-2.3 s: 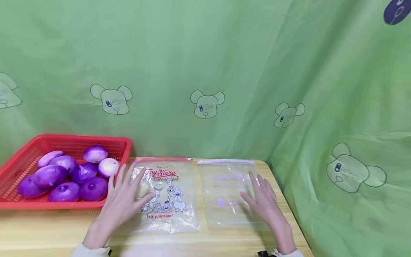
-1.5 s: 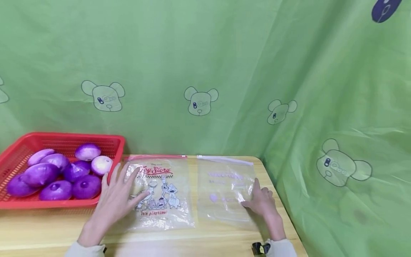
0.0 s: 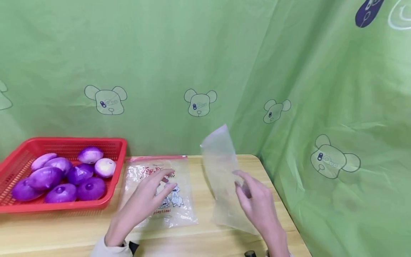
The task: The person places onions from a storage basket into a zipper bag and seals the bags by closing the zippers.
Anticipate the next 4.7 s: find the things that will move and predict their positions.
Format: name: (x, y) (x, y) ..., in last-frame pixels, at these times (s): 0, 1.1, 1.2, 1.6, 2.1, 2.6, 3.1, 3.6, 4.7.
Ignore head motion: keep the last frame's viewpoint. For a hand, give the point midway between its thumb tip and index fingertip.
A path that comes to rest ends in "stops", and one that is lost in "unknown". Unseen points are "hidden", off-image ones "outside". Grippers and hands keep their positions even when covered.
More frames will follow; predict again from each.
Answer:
clear zipper bag with white zipper: (226, 182) (194, 189) (196, 192) (201, 187) (197, 182) (197, 182) (211, 186) (209, 186) (214, 185)
left hand: (186, 176) (189, 186) (193, 188) (191, 179) (187, 175) (186, 181) (192, 188) (189, 187) (146, 172)
right hand: (244, 178) (196, 181) (191, 178) (200, 173) (215, 170) (226, 178) (244, 180) (219, 190) (223, 176)

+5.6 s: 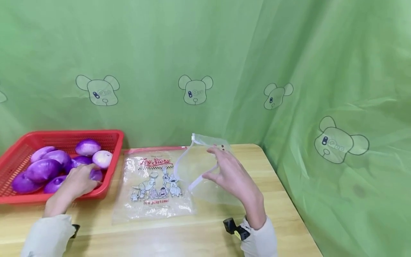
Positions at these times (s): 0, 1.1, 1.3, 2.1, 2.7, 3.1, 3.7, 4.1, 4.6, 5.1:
clear zipper bag with white zipper: (209, 173) (208, 173) (208, 173) (209, 172) (209, 171) (205, 171) (198, 171) (197, 170) (201, 170) (207, 166)
purple onion: (94, 176) (95, 171) (94, 164) (102, 151) (127, 154) (142, 159) (164, 170) (167, 173) (207, 182) hidden
left hand: (112, 173) (108, 164) (107, 156) (112, 146) (138, 149) (153, 157) (176, 169) (181, 173) (182, 175) (178, 172)
right hand: (215, 162) (216, 162) (216, 162) (217, 161) (218, 162) (214, 164) (206, 165) (205, 167) (209, 164) (216, 159)

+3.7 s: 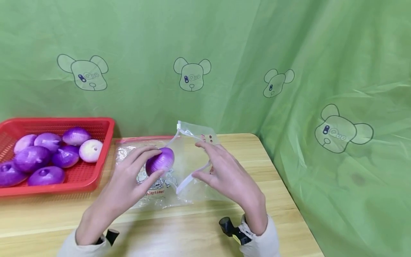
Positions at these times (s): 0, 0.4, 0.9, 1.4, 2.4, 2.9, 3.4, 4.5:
clear zipper bag with white zipper: (196, 163) (196, 162) (200, 162) (206, 158) (208, 159) (207, 160) (207, 160) (211, 156)
purple onion: (161, 162) (164, 166) (208, 175) hidden hidden hidden hidden hidden
pale white-purple onion: (91, 151) (91, 151) (91, 151) (91, 151) (91, 151) (91, 151) (91, 151) (100, 149)
left hand: (172, 161) (178, 165) (179, 167) (175, 164) (144, 156) (134, 151) (113, 150) (112, 150)
right hand: (205, 157) (203, 158) (208, 156) (215, 150) (218, 149) (218, 149) (217, 150) (220, 146)

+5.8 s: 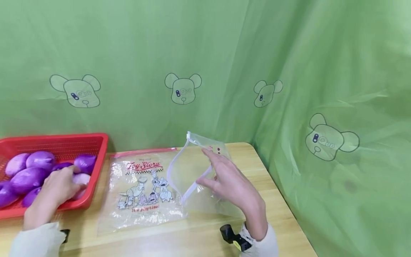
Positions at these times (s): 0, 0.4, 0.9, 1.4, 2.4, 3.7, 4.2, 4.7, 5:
clear zipper bag with white zipper: (204, 176) (203, 175) (204, 176) (203, 177) (200, 177) (190, 183) (195, 180) (194, 180) (193, 184)
pale white-purple onion: (80, 183) (78, 174) (74, 166) (80, 162) (115, 164) (162, 186) hidden hidden hidden
left hand: (95, 175) (93, 169) (90, 156) (98, 156) (131, 161) (174, 180) (169, 177) (147, 167) (128, 161)
right hand: (210, 162) (209, 163) (210, 163) (209, 162) (207, 165) (195, 174) (201, 167) (200, 168) (200, 170)

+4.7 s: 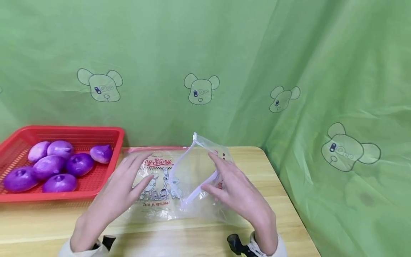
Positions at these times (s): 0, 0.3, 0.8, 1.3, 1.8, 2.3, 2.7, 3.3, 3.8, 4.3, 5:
clear zipper bag with white zipper: (209, 179) (207, 183) (218, 184) (218, 177) (216, 174) (221, 173) stops
purple onion: hidden hidden (224, 194) (225, 187) (225, 185) (231, 184) stops
purple onion: (60, 184) (60, 184) (60, 184) (60, 184) (60, 184) (63, 179) (71, 180) (74, 177) (77, 174) (77, 169) (92, 147)
left hand: (164, 162) (145, 156) (128, 154) (116, 157) (100, 161) (81, 177) (84, 179) (85, 174) (89, 170) (91, 166) (108, 148)
right hand: (215, 168) (215, 170) (224, 169) (223, 162) (220, 159) (225, 161) stops

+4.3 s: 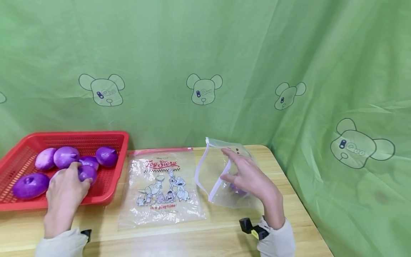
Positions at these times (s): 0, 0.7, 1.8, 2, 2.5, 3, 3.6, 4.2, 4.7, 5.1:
clear zipper bag with white zipper: (229, 175) (227, 176) (219, 178) (217, 180) (214, 182) (215, 180) (214, 172) (234, 168) (231, 171) (227, 173)
purple onion: (238, 186) (237, 187) (229, 190) (228, 192) (226, 194) hidden hidden hidden hidden hidden
purple onion: (85, 176) (99, 154) (151, 157) (166, 165) (183, 184) (209, 189) (208, 180) (229, 172) (225, 176) (222, 180)
left hand: (98, 171) (114, 153) (163, 160) (178, 168) (199, 184) (197, 188) (190, 181) (188, 175) (158, 160) (146, 157)
right hand: (232, 162) (231, 162) (225, 165) (222, 166) (218, 170) (221, 166) (230, 157) (252, 149) (248, 152) (243, 155)

